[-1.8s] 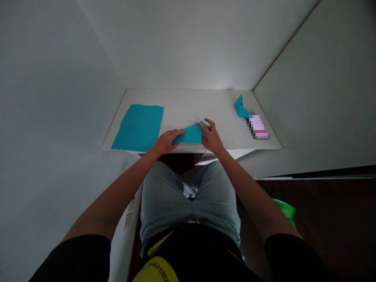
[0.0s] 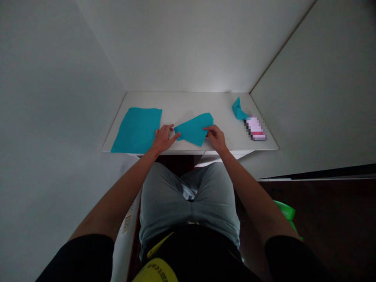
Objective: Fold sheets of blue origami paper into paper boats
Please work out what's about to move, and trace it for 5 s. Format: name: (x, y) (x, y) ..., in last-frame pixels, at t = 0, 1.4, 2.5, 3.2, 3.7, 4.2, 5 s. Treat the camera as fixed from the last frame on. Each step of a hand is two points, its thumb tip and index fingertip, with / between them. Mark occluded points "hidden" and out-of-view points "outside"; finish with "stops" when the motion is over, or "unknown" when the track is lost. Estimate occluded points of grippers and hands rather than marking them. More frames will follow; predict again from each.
left hand: (178, 133)/(174, 126) (175, 132)/(177, 128) (174, 135)/(176, 129) (175, 134)/(178, 129) (170, 130)/(169, 129) (178, 140)/(180, 134) (177, 135)/(174, 131)
right hand: (206, 131)/(202, 130) (203, 132)/(203, 129) (201, 131)/(201, 128) (198, 136)/(197, 134) (197, 137)/(195, 135) (199, 135)/(198, 130) (192, 137)/(200, 124)

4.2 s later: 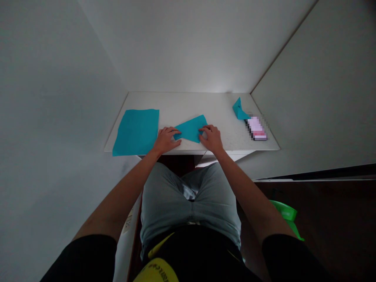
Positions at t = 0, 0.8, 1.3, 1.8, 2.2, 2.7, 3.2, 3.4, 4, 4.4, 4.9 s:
blue paper folded into a boat: (191, 129) (190, 133) (189, 133) (189, 135) (189, 134) (190, 129) (191, 129) (191, 130) (190, 132) (190, 136) (192, 137)
left hand: (179, 140)/(181, 134) (178, 135)/(175, 132) (175, 131)/(174, 131) (175, 133)/(173, 127) (175, 133)/(167, 124) (172, 134)/(174, 130) (173, 131)/(174, 129) (174, 132)/(174, 131) (175, 134)/(171, 124) (176, 135)/(174, 129) (177, 135)/(176, 132)
right hand: (199, 135)/(198, 130) (193, 138)/(200, 124) (196, 136)/(198, 127) (201, 133)/(200, 131) (204, 128)/(203, 128) (204, 128)/(203, 126) (205, 127)/(202, 124) (204, 128)/(201, 127) (207, 127)/(206, 122) (203, 130)/(205, 129) (206, 129)/(206, 128)

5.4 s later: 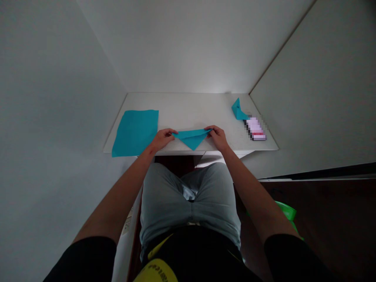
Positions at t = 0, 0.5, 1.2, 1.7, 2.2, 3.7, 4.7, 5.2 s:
blue paper folded into a boat: (193, 138) (189, 137) (189, 127) (190, 128) (190, 129) (190, 128) (188, 134) (187, 135)
left hand: (174, 138)/(177, 134) (175, 134)/(174, 131) (176, 130)/(173, 130) (177, 133)/(174, 132) stops
right hand: (208, 131)/(205, 130) (203, 138)/(200, 131) (204, 129)/(206, 128) (202, 131)/(205, 128) (201, 133)/(204, 129) (202, 131)/(204, 130) (200, 133)/(203, 134) (197, 137)/(200, 136)

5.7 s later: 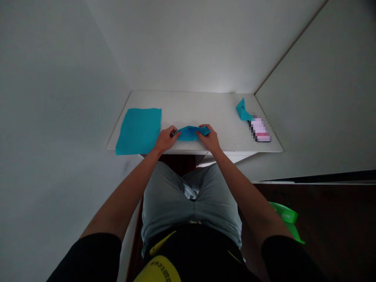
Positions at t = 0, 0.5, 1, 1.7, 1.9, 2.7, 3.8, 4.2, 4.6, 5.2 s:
blue paper folded into a boat: (190, 133) (180, 135) (186, 139) (193, 148) (198, 133) (191, 138) (199, 132) (200, 136) (198, 135) (198, 133)
left hand: (181, 133)/(177, 135) (179, 136)/(177, 126) (180, 135)/(181, 131) (188, 160)/(191, 134) (185, 140)/(185, 128) (181, 135)/(183, 134) (197, 137)/(195, 136) (202, 142)/(195, 135) (201, 142)/(194, 130) (191, 134)/(197, 131)
right hand: (196, 131)/(198, 128) (185, 143)/(181, 134) (197, 136)/(195, 131) (202, 149)/(199, 146) (200, 138)/(201, 136) (202, 137)/(196, 137) (197, 135)/(201, 137) (198, 137)/(199, 137) (198, 137)/(198, 134) (206, 130)/(201, 131)

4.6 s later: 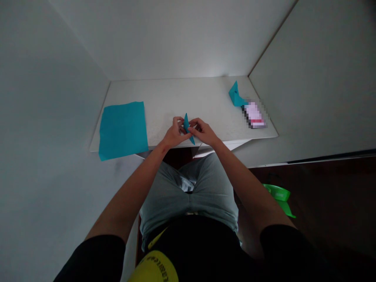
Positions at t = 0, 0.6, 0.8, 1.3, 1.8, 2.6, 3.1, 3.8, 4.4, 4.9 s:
blue paper folded into a boat: (188, 128) (188, 125) (186, 124) (189, 134) (188, 121) (182, 127) (179, 127) (228, 104) (232, 103) (232, 103)
left hand: (192, 134)/(184, 122) (180, 127)/(187, 123) (185, 128)/(185, 125) (189, 124)/(188, 127) (168, 113)/(170, 121) (184, 140)/(184, 127) (175, 132)/(169, 123) (177, 131)/(167, 118) (176, 131)/(167, 118) (153, 134)/(138, 125)
right hand: (187, 129)/(188, 125) (196, 121)/(191, 122) (192, 125)/(192, 124) (190, 124)/(193, 131) (203, 113)/(205, 118) (186, 129)/(184, 122) (187, 129)/(188, 122) (237, 105)/(236, 107) (192, 122)/(193, 114) (190, 119)/(191, 116)

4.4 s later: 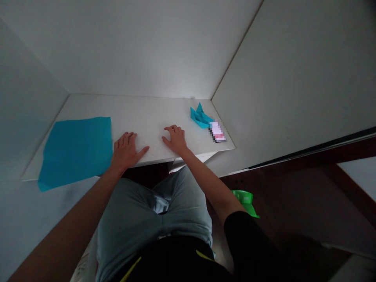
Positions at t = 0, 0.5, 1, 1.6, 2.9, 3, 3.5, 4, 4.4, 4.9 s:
blue origami paper sheet: (79, 150) (87, 146) (150, 137) (149, 128) (146, 99) (145, 107) (147, 123) (149, 117) (151, 110) (148, 116)
left hand: (146, 147)/(137, 134) (120, 152)/(103, 142) (174, 147)/(162, 135) (148, 121)/(141, 114) (98, 89)/(117, 95) (110, 91)/(122, 98) (141, 116)/(131, 106) (141, 115)/(128, 102) (140, 114)/(138, 108) (125, 102)/(130, 102)
right hand: (164, 137)/(165, 130) (162, 135)/(163, 131) (166, 131)/(165, 130) (160, 132)/(161, 129) (161, 106)/(159, 104) (157, 113)/(155, 113) (161, 110)/(162, 99) (159, 109)/(164, 94) (163, 107)/(165, 107) (159, 110)/(158, 108)

